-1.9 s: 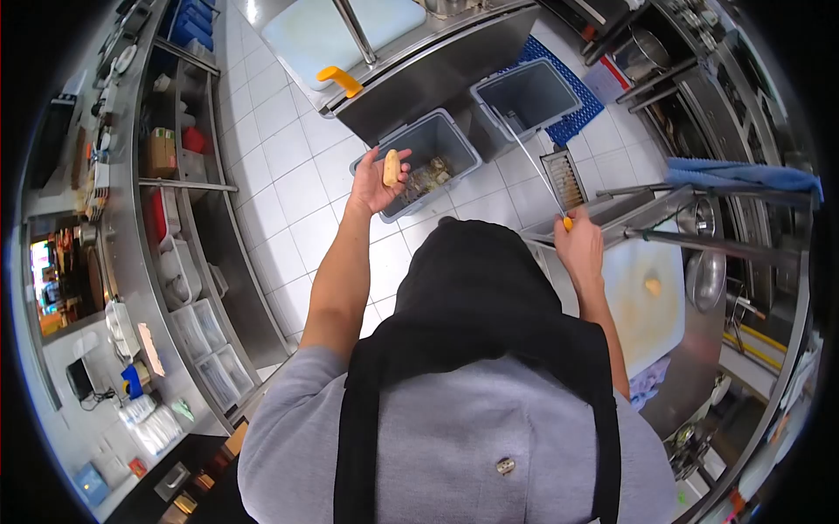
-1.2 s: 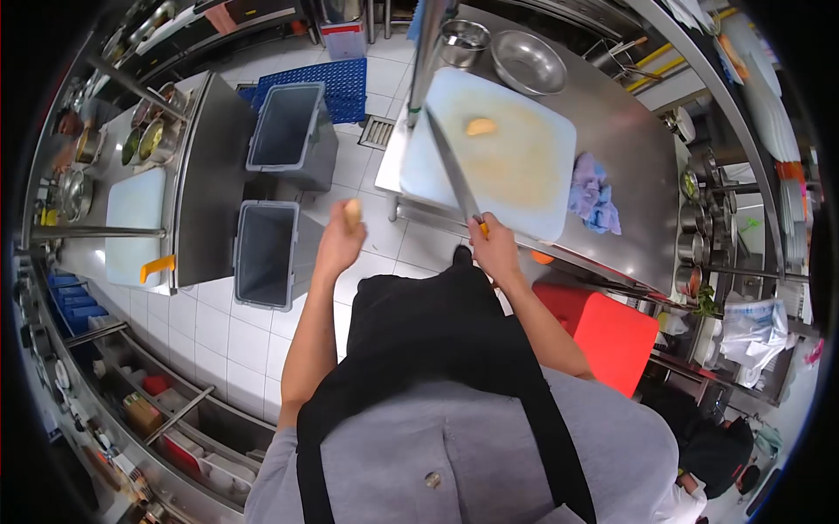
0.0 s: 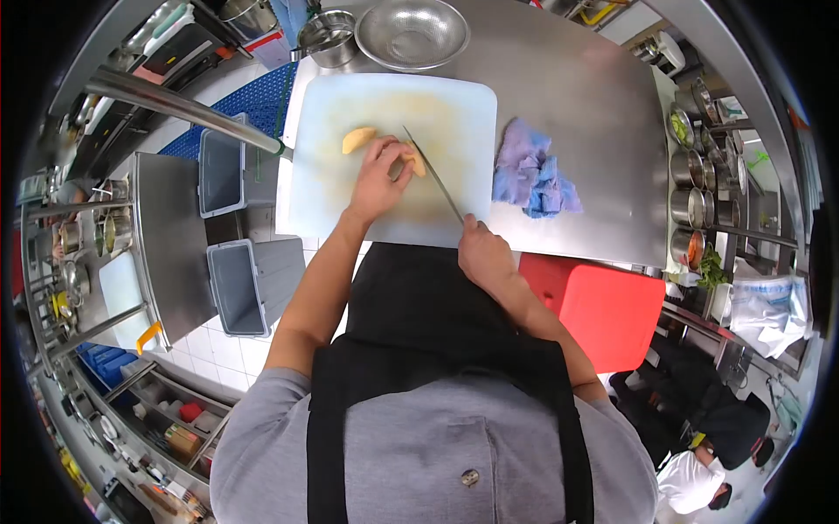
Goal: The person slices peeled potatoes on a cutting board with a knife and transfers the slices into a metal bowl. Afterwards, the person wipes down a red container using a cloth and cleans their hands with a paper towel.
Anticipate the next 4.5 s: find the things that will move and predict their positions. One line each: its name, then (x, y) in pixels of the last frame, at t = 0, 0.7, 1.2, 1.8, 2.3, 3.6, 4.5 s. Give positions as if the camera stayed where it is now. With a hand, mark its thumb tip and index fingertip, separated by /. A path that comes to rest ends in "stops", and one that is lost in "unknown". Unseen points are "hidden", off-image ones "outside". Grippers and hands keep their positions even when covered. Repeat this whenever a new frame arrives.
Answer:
chef's knife with orange handle: (440, 185) (438, 187) (442, 204) (433, 179) (439, 196) (438, 192) (430, 171)
right hand: (470, 240)/(474, 224) (463, 246)/(468, 235) (467, 269)/(471, 257) (455, 234)/(460, 226) (464, 264)/(468, 251) (462, 258)/(467, 249) (452, 225)/(457, 218)

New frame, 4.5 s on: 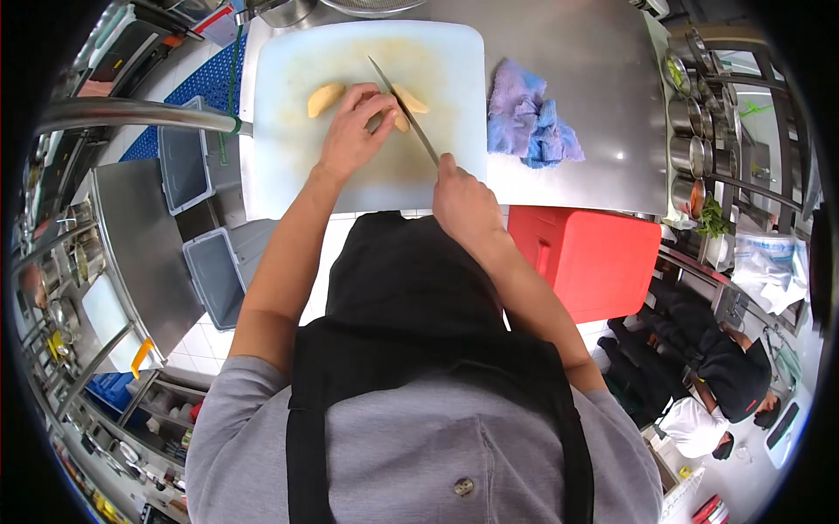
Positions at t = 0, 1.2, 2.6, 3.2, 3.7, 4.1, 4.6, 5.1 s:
chef's knife with orange handle: (414, 124) (412, 126) (421, 142) (409, 122) (416, 133) (423, 146) (414, 132) (399, 109)
right hand: (447, 184)/(452, 175) (446, 188)/(450, 180) (453, 201)/(456, 191) (442, 179)/(444, 167) (453, 202)/(457, 193) (460, 218)/(463, 203) (449, 191)/(451, 181) (432, 163)/(435, 153)

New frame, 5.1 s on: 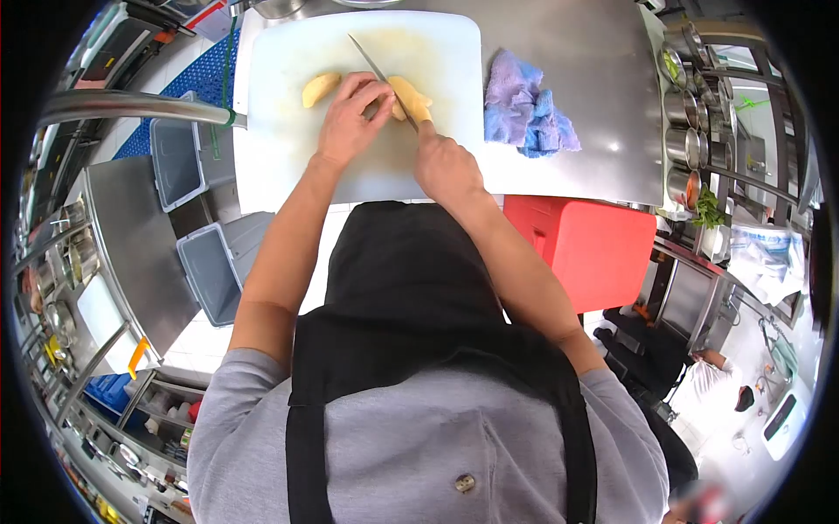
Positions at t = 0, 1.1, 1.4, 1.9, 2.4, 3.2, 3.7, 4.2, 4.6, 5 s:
chef's knife with orange handle: (396, 98) (417, 143) (407, 127) (414, 135) (404, 116) (417, 140) (402, 120) (416, 136) (400, 115) (402, 118)
right hand: (430, 152)/(432, 142) (456, 216)/(458, 202) (443, 190)/(445, 182) (451, 197)/(453, 188) (443, 178)/(447, 169) (454, 203)/(456, 192) (439, 181)/(440, 170) (457, 207)/(459, 193) (440, 182)/(441, 167) (438, 176)/(438, 164)

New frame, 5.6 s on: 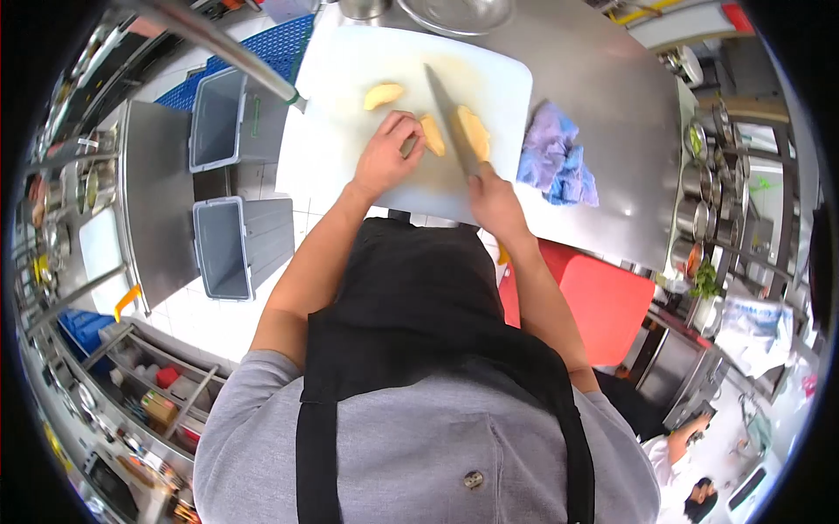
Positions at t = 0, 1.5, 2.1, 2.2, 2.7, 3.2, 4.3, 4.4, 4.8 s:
chef's knife with orange handle: (452, 128) (472, 123) (470, 125) (469, 131) (466, 143) (463, 136) (463, 129) stops
peeled potato piece: (422, 135) (403, 167) (419, 152) (422, 146) (438, 136) (433, 137) (426, 134) stops
bunch of potato slices: (473, 134) (488, 125) stops
left hand: (422, 141)/(420, 134) (435, 176)/(423, 176) (441, 160)/(427, 158) (444, 155)/(429, 149) (455, 143)/(446, 131) (452, 149)/(448, 134) (451, 157)/(448, 140) stops
right hand: (475, 183)/(479, 173) (498, 160)/(495, 143) (494, 161)/(494, 146) (496, 164)/(496, 148) (491, 173)/(492, 156) (492, 170)/(487, 139) (514, 136)/(517, 113) stops

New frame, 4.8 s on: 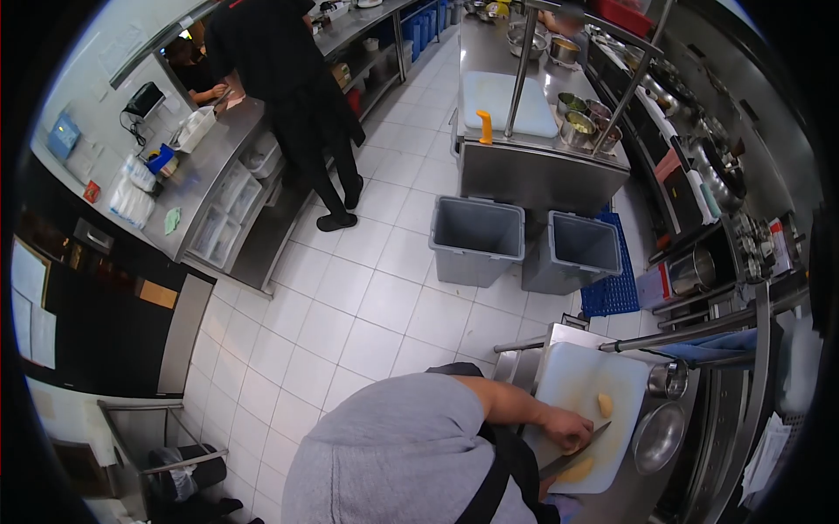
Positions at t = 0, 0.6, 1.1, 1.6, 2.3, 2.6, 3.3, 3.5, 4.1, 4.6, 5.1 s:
chef's knife with orange handle: (570, 456) (560, 461) (556, 461) (551, 470) (567, 458) (553, 468) (572, 459) (557, 466) (574, 453) (555, 467) (554, 462)
peeled potato piece: (583, 436) (579, 445) stops
right hand: (563, 484)/(575, 484) (527, 475)/(532, 476) (511, 479)/(520, 480) (504, 493)/(513, 494) (526, 476)/(533, 477) (506, 491)/(512, 492) (531, 478)/(537, 479) (512, 487)/(518, 489) (537, 471)/(542, 472) (511, 488)/(517, 490) (516, 479)/(521, 481)

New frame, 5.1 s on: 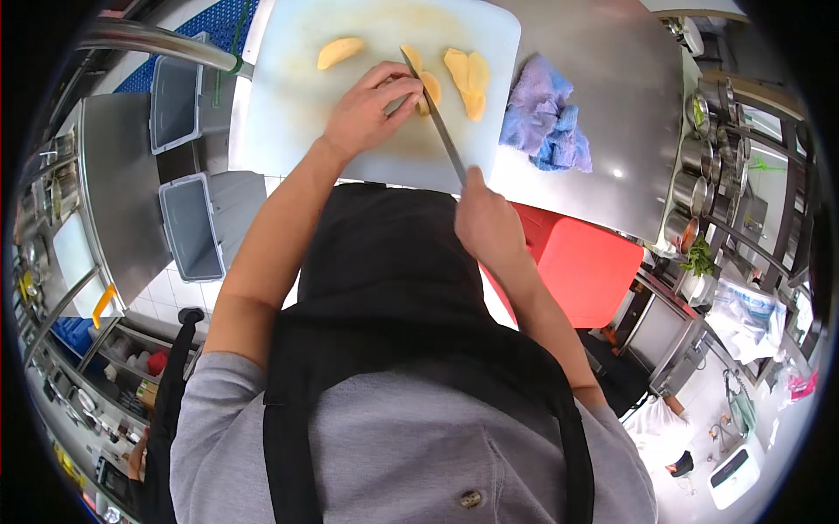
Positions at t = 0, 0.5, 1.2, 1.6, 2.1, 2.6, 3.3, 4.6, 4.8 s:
chef's knife with orange handle: (440, 127) (441, 127) (430, 106) (428, 111) (431, 112) (428, 114) (450, 156) (429, 120) (426, 117)
peeled potato piece: (418, 100) (418, 102) (420, 104) (421, 113) stops
left hand: (416, 99)/(419, 89) (414, 99)/(418, 89) (416, 103)/(416, 95) (415, 120)/(420, 103) (418, 114)/(423, 104) (416, 113)/(420, 106) (414, 112)/(418, 105) stops
right hand: (465, 196)/(471, 183) (468, 205)/(474, 195) (462, 182)/(464, 167) (458, 185)/(461, 170) (459, 185)/(463, 171) (457, 184)/(461, 171) (479, 239)/(484, 223) (455, 188)/(461, 178) (455, 179)/(461, 169)

